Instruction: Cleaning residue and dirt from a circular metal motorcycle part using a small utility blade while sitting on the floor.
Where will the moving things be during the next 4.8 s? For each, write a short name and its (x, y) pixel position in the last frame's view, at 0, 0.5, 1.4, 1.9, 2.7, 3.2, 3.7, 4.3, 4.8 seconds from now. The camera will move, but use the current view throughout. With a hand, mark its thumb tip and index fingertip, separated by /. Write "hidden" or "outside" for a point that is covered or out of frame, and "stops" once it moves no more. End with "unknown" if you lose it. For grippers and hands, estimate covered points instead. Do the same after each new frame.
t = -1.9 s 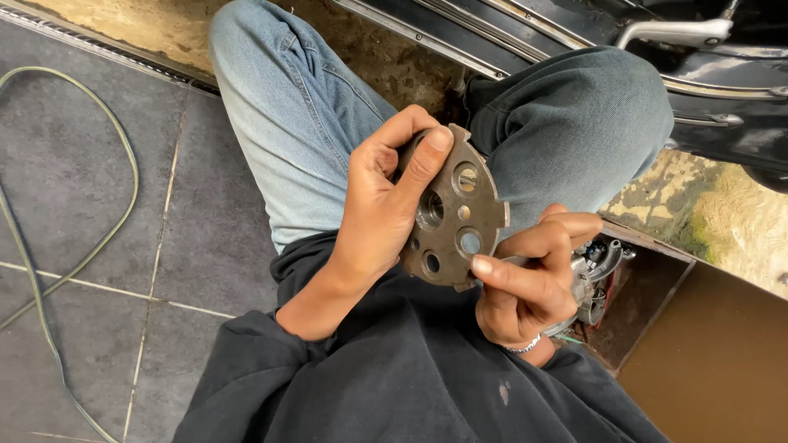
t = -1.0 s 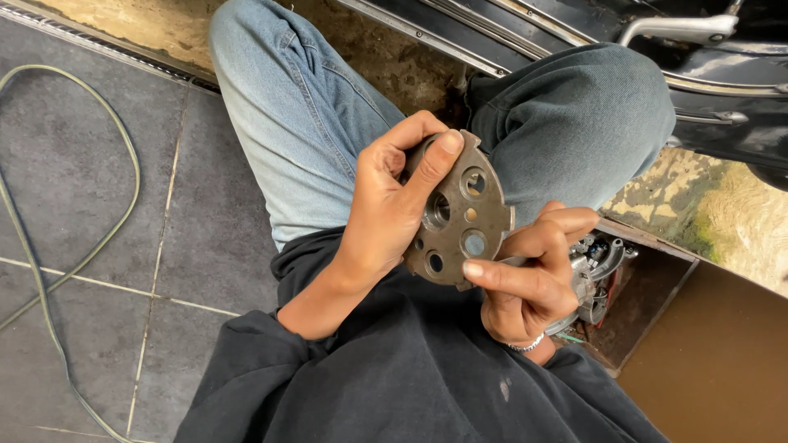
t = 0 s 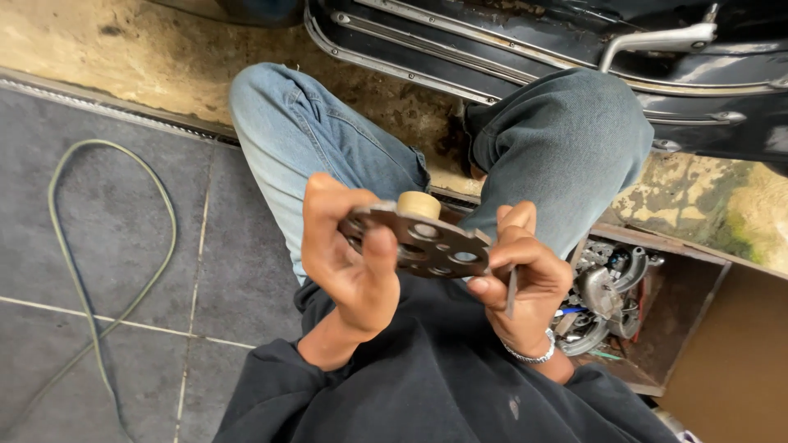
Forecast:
round perforated metal plate with brass hub: (416, 240) (472, 314) (427, 299) (432, 282) (438, 282) (433, 291) (419, 296) (430, 293) (437, 287)
small utility blade: (511, 290) (603, 305) (500, 263) (478, 234) (479, 231) (471, 235) (459, 241) (467, 237) (466, 233)
left hand: (386, 230)/(381, 210) (330, 297)/(421, 249) (428, 308)/(467, 194) (445, 285)/(434, 208) (469, 298)/(449, 211) (465, 294)/(440, 224) (451, 289)/(433, 239) (458, 290)/(434, 219) (467, 287)/(438, 217)
right hand: (464, 281)/(485, 267) (554, 304)/(525, 289) (463, 265)/(440, 245) (474, 235)/(495, 221) (478, 232)/(485, 207) (468, 235)/(469, 215) (460, 246)/(457, 227) (463, 245)/(467, 215) (466, 240)/(470, 216)

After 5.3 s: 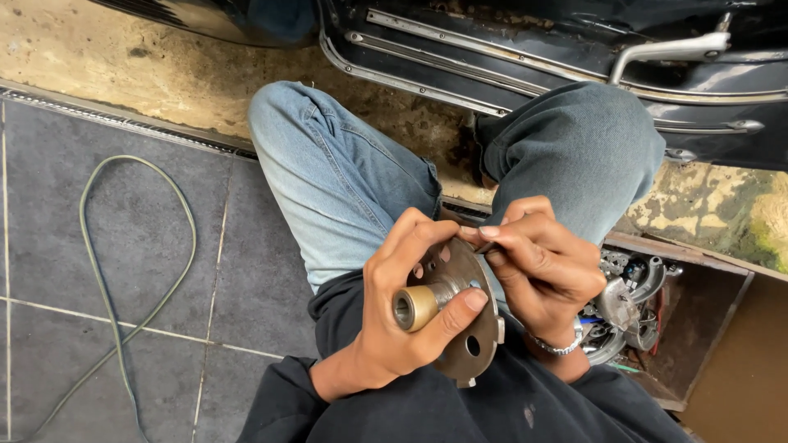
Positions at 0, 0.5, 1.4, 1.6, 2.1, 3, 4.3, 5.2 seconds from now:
round perforated metal plate with brass hub: (451, 305) (444, 312) (445, 327) (446, 321) (442, 324) (441, 291) (464, 329) (427, 257)
small utility blade: (484, 247) (514, 269) (499, 327) (497, 310) (488, 311) (488, 247) (516, 329) (455, 341)
left hand: (481, 297)/(464, 234) (440, 335)/(500, 274) (472, 358)/(491, 297) (469, 347)/(484, 285) (463, 348)/(474, 286) (464, 283)/(471, 238) (479, 317)/(459, 412) (437, 259)/(451, 207)
right hand: (486, 252)/(486, 232) (513, 268)/(506, 248) (510, 331)/(502, 304) (508, 316)/(501, 292) (494, 316)/(487, 295) (491, 258)/(482, 229) (485, 397)/(490, 339) (402, 333)/(436, 308)

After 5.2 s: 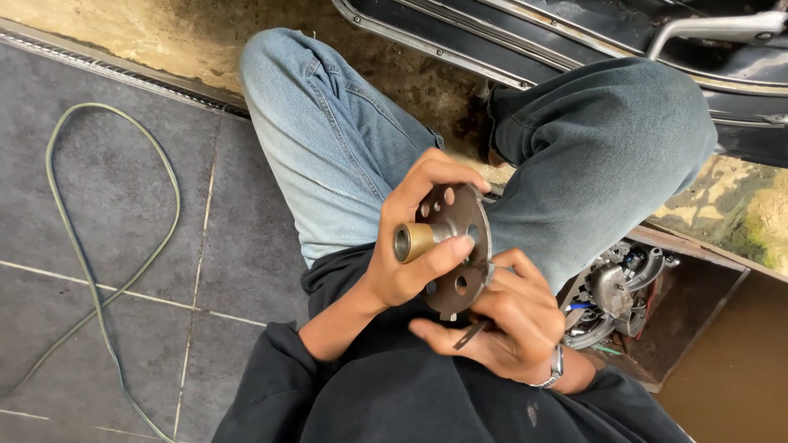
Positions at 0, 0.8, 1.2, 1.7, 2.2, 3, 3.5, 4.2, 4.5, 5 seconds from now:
round perforated metal plate with brass hub: (452, 246) (475, 259) (475, 256) (472, 253) (476, 249) (503, 279) (584, 323) (554, 324) (557, 323) (552, 313)
small utility blade: (470, 333) (524, 279) (525, 275) (519, 273) (522, 267) (556, 261) outside (749, 385) (735, 385) (701, 348)
left hand: (463, 249)/(480, 192) (487, 256)/(496, 204) (488, 246)/(489, 192) (487, 243)/(487, 192) (492, 237)/(488, 184) (537, 262)/(545, 213) (612, 310)/(631, 194) (568, 314)/(535, 208) (574, 303)/(543, 203) (570, 293)/(541, 190)
right hand: (413, 322)/(452, 298) (527, 276)/(532, 269) (526, 277)/(522, 258) (524, 274)/(516, 259) (520, 261)/(520, 250) (565, 262)/(553, 239) unknown

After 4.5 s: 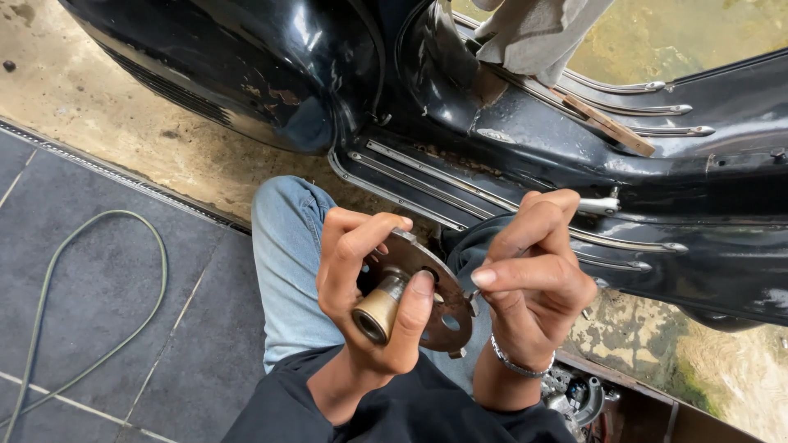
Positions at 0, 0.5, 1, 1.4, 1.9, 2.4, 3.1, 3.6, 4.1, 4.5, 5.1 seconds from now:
round perforated metal plate with brass hub: (416, 290) (414, 286) (404, 284) (386, 289) (403, 302) (403, 296) (403, 305) (399, 301) (399, 298) (394, 293) (410, 289)
small utility blade: (474, 294) (468, 287) (461, 289) (462, 288) (476, 298) (472, 289) (475, 302) (472, 296) (470, 291) (457, 289) (494, 301)
left hand: (426, 283)/(405, 223) (424, 277)/(406, 219) (411, 276)/(392, 220) (397, 283)/(357, 232) (458, 319)/(362, 274) (454, 307)/(355, 266) (455, 320)/(360, 276) (455, 307)/(366, 269) (449, 303)/(363, 266) (440, 300)/(360, 255) (460, 321)/(405, 240)
right hand: (485, 285)/(476, 283) (479, 273)/(473, 279) (489, 281)/(464, 278) (477, 269)/(464, 271) (498, 287)/(484, 282) (485, 283)/(478, 275) (494, 294)/(485, 289) (491, 281)/(476, 288) (487, 276)/(475, 281) (469, 272)/(462, 275) (512, 295)/(513, 289)

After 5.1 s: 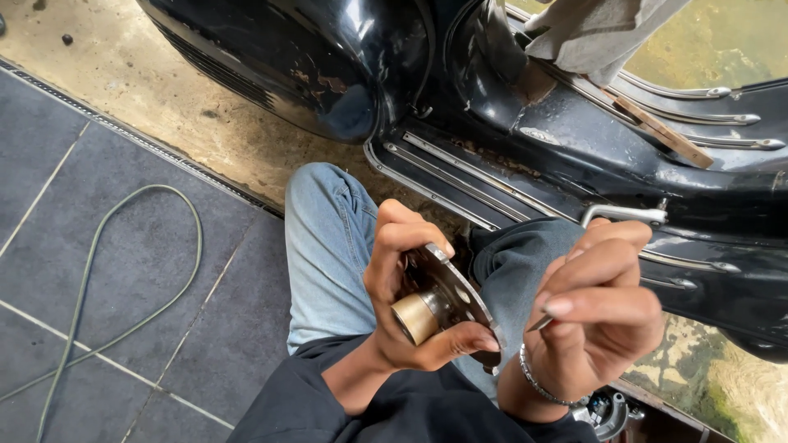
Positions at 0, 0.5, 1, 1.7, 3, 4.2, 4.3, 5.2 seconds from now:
round perforated metal plate with brass hub: (449, 302) (445, 293) (448, 296) (453, 299) (433, 284) (443, 298) stops
small utility blade: (539, 322) (493, 330) (490, 299) (513, 296) (470, 298) (483, 298) (480, 304) (496, 316)
left hand: (501, 341)/(446, 249) (486, 333)/(443, 234) (491, 334)/(455, 249) (486, 336)/(460, 240) (464, 274)/(449, 230) (473, 298)/(465, 247) stops
right hand: (561, 319)/(560, 312) (508, 325)/(498, 319) (510, 292)/(497, 285) (530, 286)/(519, 281) (483, 289)/(470, 288) (503, 282)/(478, 280) (500, 288)/(477, 287) (516, 306)/(511, 301)

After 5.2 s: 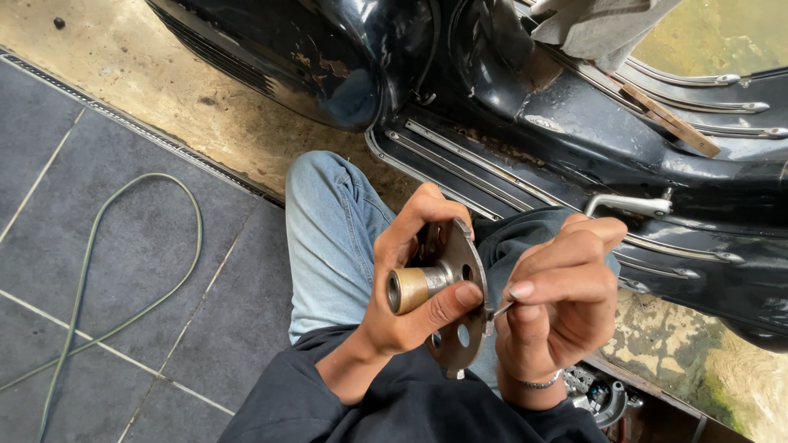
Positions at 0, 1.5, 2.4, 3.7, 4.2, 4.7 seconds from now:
round perforated metal plate with brass hub: (448, 290) (452, 290) (387, 269) (457, 284) (460, 295) (459, 293)
small utility blade: (502, 309) (483, 297) (526, 248) (503, 303) (512, 327) (507, 320)
left hand: (479, 293)/(470, 237) (482, 269)/(501, 250) (400, 245)/(403, 203) (506, 327)/(464, 233) (507, 341)/(471, 242) (509, 339)/(469, 244)
right hand: (525, 299)/(518, 294) (494, 298)/(477, 276) (537, 236)/(523, 235) (505, 306)/(506, 292) (526, 324)/(521, 317) (518, 324)/(508, 307)

